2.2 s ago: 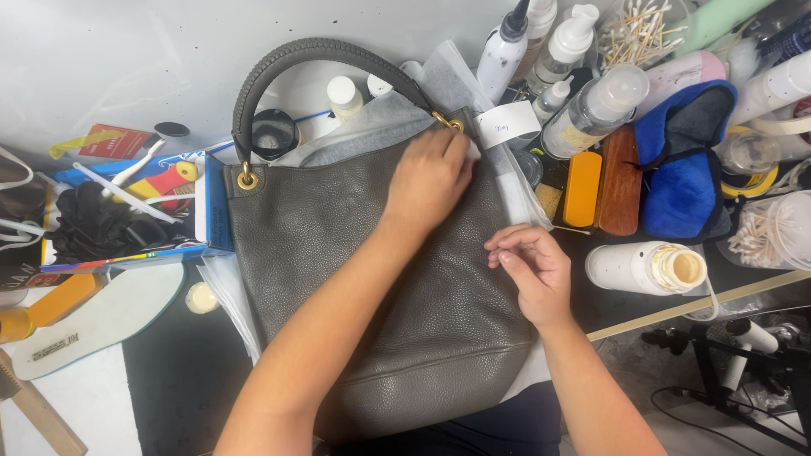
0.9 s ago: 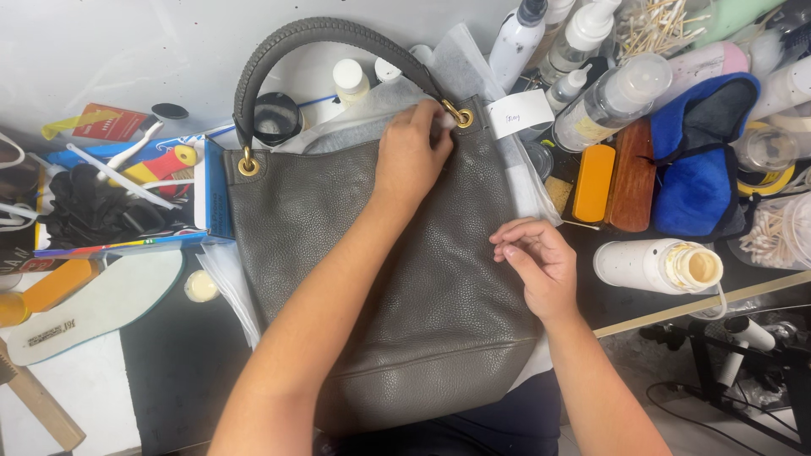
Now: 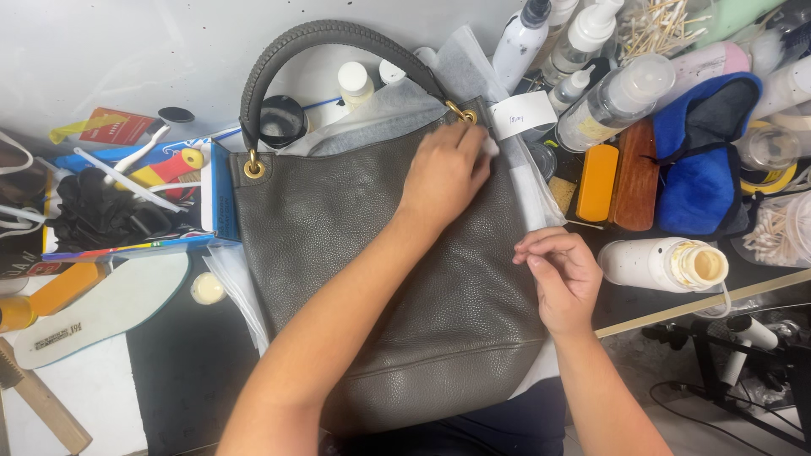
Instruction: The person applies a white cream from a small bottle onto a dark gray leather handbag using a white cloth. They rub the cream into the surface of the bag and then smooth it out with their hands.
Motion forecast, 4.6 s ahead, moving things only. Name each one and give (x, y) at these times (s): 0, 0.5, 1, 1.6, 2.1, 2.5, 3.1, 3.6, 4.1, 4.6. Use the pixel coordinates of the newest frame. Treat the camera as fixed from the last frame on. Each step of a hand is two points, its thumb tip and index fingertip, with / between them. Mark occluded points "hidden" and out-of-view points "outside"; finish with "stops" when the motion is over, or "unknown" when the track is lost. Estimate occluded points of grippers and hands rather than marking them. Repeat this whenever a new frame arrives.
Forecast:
small white applicator cloth: (489, 147) (499, 176) (508, 211) (449, 222) (455, 184) (450, 233) (427, 159) (385, 256) (530, 276) (554, 303)
left hand: (487, 162)/(482, 139) (493, 190)/(494, 165) (499, 218)/(507, 196) (445, 229)/(444, 206) (454, 193)/(442, 172) (420, 281)/(411, 233) (403, 267)/(372, 205) (362, 306)/(363, 265) (523, 253)/(487, 184) (517, 208)/(460, 141)
right hand: (533, 255)/(536, 250) (538, 251)/(543, 243) (527, 256)/(537, 236) (523, 256)/(530, 239) (514, 243)/(517, 226) (445, 250)/(452, 240) (427, 172)/(432, 152) (393, 271)/(390, 253) (549, 291)/(546, 270) (573, 309)/(561, 289)

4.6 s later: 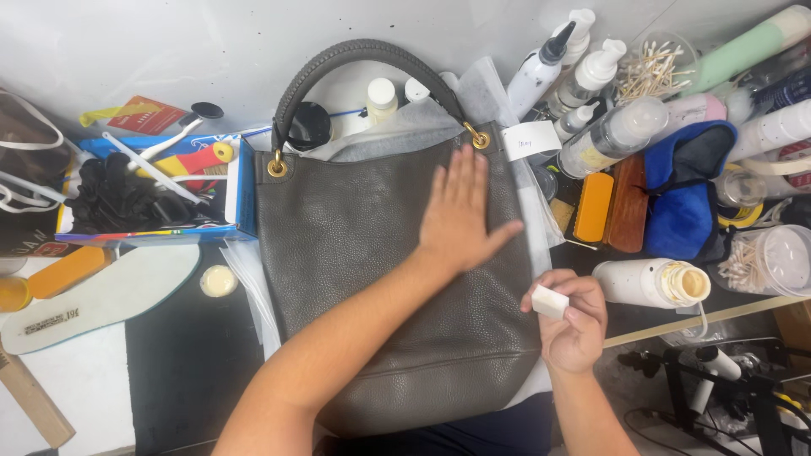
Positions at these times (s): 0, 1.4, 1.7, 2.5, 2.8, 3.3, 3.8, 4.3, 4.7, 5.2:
small white applicator cloth: (550, 301) (533, 293) (535, 292) (532, 293) stops
left hand: (517, 214)/(468, 150) (511, 244)/(498, 181) (474, 188)/(433, 129) (497, 205)/(465, 149) (506, 202)/(472, 139) (519, 212)/(471, 143) (527, 221)/(480, 155) (504, 218)/(462, 145) (463, 217)/(411, 162) (390, 251)/(329, 195)
right hand: (568, 308)/(557, 290) (555, 295)/(543, 280) (557, 295)/(544, 279) (553, 297)/(542, 281) (554, 296)/(542, 280) (555, 296)/(542, 280) (553, 299)/(542, 282) (553, 302)/(542, 282) (550, 301)/(540, 280) (550, 296)/(539, 278)

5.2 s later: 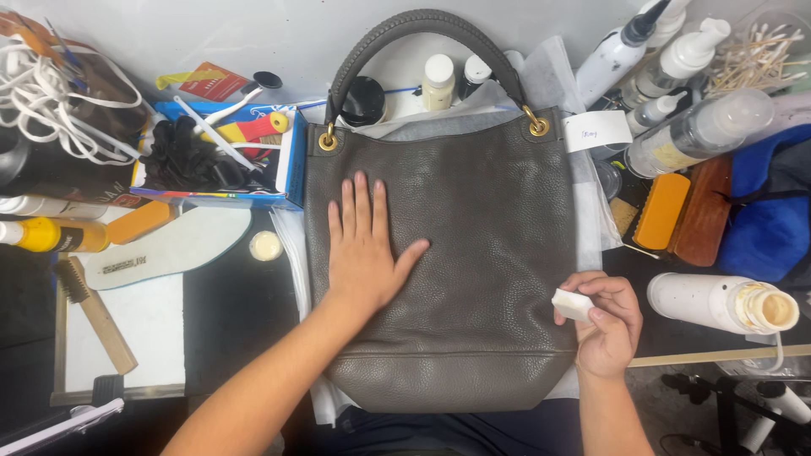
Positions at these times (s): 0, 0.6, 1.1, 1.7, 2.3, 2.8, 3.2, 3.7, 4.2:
small white applicator cloth: (573, 305) (572, 298) (527, 275) (234, 254) (236, 252) (320, 224) (306, 186) (409, 221) (398, 230)
small bottle cap filled with cream: (265, 246) (265, 246) (265, 246) (250, 257) (256, 253) (260, 250) stops
left hand: (429, 245)/(375, 184) (434, 270)/(366, 204) (424, 274)/(357, 212) (263, 278)/(218, 255) (265, 267)/(233, 252) (267, 267)/(237, 252) (268, 267)/(238, 250) (270, 267)/(240, 252) (272, 267)/(244, 252)
right hand: (597, 313)/(587, 292) (595, 305)/(582, 291) (540, 289)/(539, 270) (252, 270)/(233, 259) (251, 260)/(239, 245) (333, 236)/(328, 221) (318, 206)/(310, 189) (413, 236)/(406, 219) (409, 245)/(401, 227)

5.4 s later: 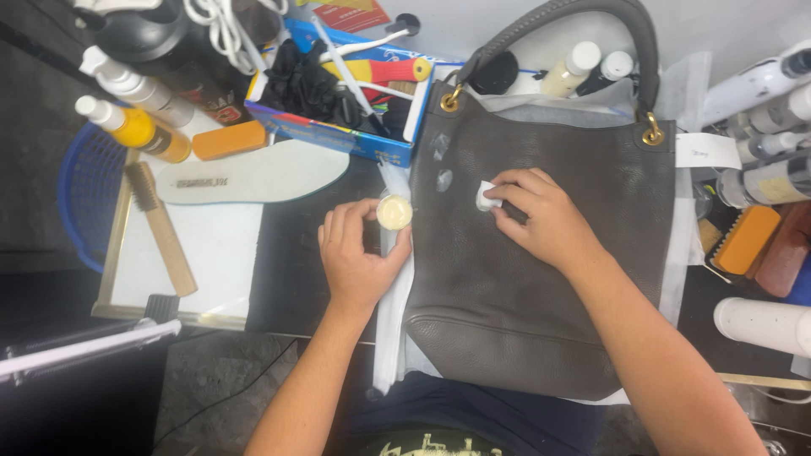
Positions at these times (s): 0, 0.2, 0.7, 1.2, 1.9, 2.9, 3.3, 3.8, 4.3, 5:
small white applicator cloth: (488, 196) (496, 198) (502, 216) (546, 250) (598, 204) (617, 212) (553, 261) (634, 224) (640, 177) (473, 247)
small bottle cap filled with cream: (394, 213) (396, 217) (429, 232) (514, 245) (523, 246) (517, 255) (536, 262) (529, 260) (519, 255) (465, 249)
left hand: (407, 234)/(380, 209) (407, 238)/(383, 213) (438, 255)/(414, 219) (514, 268)/(503, 230) (520, 269)/(510, 234) (515, 282)/(505, 247) (536, 283)/(532, 247) (529, 280)/(518, 247) (517, 279)/(506, 245) (474, 268)/(457, 236)
right hand: (498, 210)/(493, 192) (505, 213)/(500, 197) (511, 236)/(509, 218) (554, 272)/(555, 249) (599, 224)/(601, 208) (620, 227)/(622, 212) (558, 290)/(550, 265) (635, 241)/(642, 223) (633, 201)/(645, 184) (483, 262)/(474, 246)

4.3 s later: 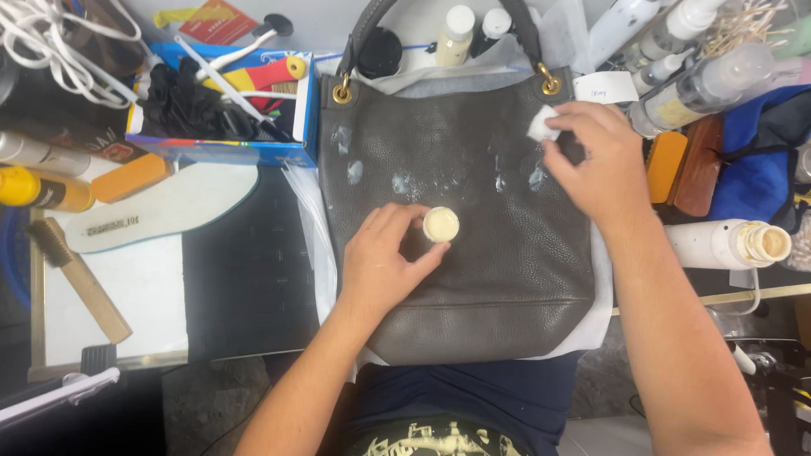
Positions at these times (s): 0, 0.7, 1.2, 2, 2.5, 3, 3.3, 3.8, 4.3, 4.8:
small white applicator cloth: (544, 124) (394, 225) (400, 128) (358, 219) (402, 171) (386, 206) (258, 223) (260, 231) stops
small bottle cap filled with cream: (441, 224) (391, 228) (356, 228) (355, 231) (358, 227) (273, 233) (249, 230) stops
left hand: (445, 247)/(427, 217) (404, 246)/(380, 217) (367, 248)/(341, 221) (369, 247)/(343, 220) (369, 247)/(344, 217) (293, 248)/(262, 226) (270, 249)/(236, 234) (251, 277)/(238, 259) (393, 265)/(381, 234) (405, 240)/(398, 212)
right hand: (545, 149)/(551, 130) (408, 238)/(393, 225) (407, 150)/(402, 131) (371, 240)/(356, 225) (410, 192)/(404, 170) (393, 225)/(385, 207) (275, 246)/(263, 226) (481, 189)/(513, 125) (442, 218)/(467, 152) (491, 248)/(516, 183)

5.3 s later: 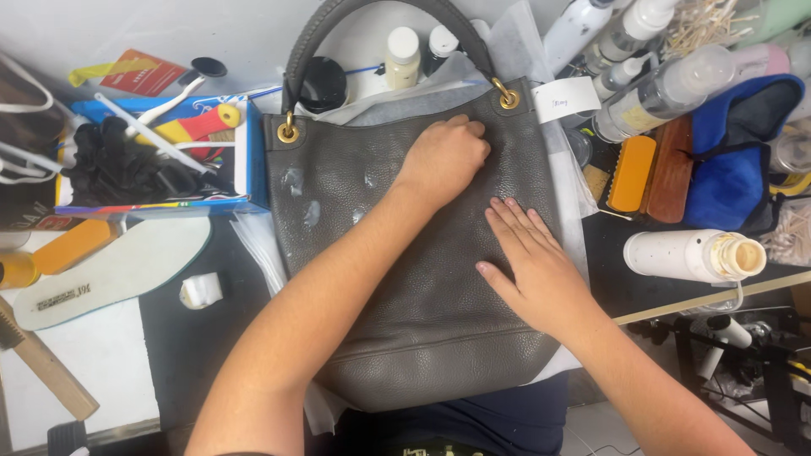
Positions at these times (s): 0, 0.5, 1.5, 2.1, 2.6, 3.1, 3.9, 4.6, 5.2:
left hand: (476, 161)/(475, 158) (481, 159)/(480, 153) (276, 277)/(276, 253) (463, 233)/(446, 162) (386, 218)/(320, 155) (415, 209)/(335, 152) (437, 361)/(429, 291) (380, 394)/(355, 381) (378, 403)/(352, 391)
right hand: (482, 266)/(493, 209) (476, 269)/(492, 209) (378, 227)/(405, 151) (494, 229)/(514, 168) (497, 233)/(516, 172) (496, 231)/(516, 170) (360, 199)/(349, 134) (350, 285)/(302, 238) (305, 231)/(280, 161)

